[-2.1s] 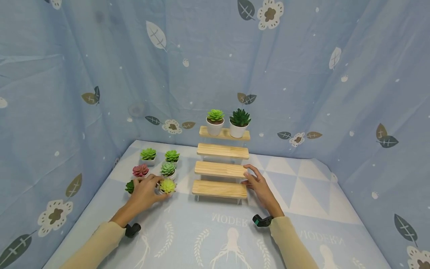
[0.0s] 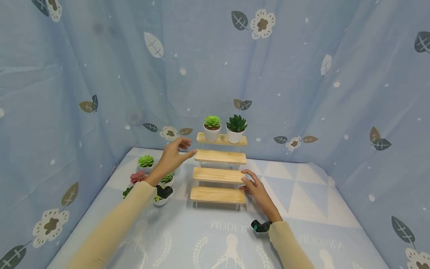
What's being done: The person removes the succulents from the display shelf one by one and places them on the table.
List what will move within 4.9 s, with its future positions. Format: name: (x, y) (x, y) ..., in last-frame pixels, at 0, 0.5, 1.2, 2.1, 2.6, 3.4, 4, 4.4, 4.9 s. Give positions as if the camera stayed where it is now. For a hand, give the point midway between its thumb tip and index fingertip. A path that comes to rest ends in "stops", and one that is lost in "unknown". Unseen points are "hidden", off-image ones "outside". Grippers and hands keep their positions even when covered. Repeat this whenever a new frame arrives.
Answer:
bright green succulent in tall white pot: (212, 129) (212, 129) (212, 128) (212, 126) (212, 127) (205, 134) (196, 145) (189, 154) (182, 166)
left hand: (192, 146) (202, 135) (207, 131) (209, 126) (210, 127) (203, 133) (194, 145) (186, 155) (180, 168)

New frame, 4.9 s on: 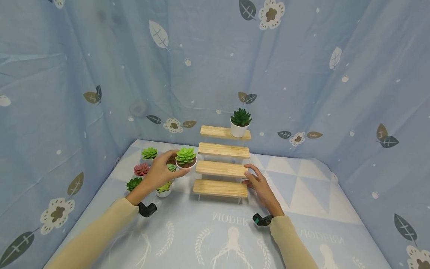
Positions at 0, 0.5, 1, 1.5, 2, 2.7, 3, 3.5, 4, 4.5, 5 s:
bright green succulent in tall white pot: (186, 159) (184, 171) (182, 183) (188, 195) (191, 203) (192, 205) stops
left hand: (183, 161) (180, 172) (180, 183) (184, 196) (188, 202) (189, 204) (190, 207) (190, 207) (190, 207) (193, 182) (206, 165)

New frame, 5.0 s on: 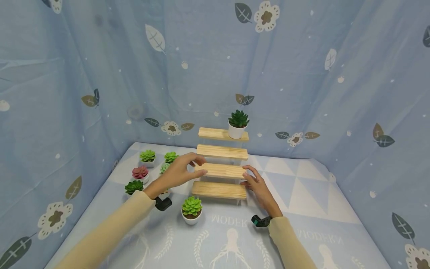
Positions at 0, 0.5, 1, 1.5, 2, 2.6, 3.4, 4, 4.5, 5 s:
dark green spiky succulent in tall white pot: (237, 125) (237, 125) (237, 125) (237, 125) (237, 125) (237, 124) (237, 127) (238, 132) (236, 135) (234, 143)
left hand: (204, 167) (217, 151) (222, 140) (226, 127) (230, 124) (235, 122) (235, 124) (234, 131) (232, 136) (230, 144)

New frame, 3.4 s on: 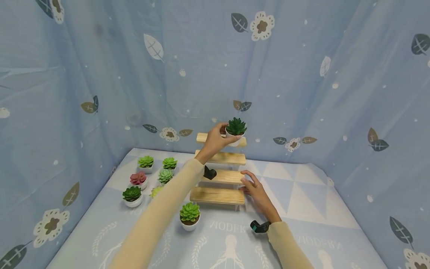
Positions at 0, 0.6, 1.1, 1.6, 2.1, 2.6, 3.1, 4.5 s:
dark green spiky succulent in tall white pot: (235, 132) (235, 137) (234, 140) (231, 148) (229, 157) (225, 172) (224, 185) (222, 211)
left hand: (233, 129) (232, 136) (230, 140) (228, 149) (226, 157) (222, 172) (220, 185) (220, 211)

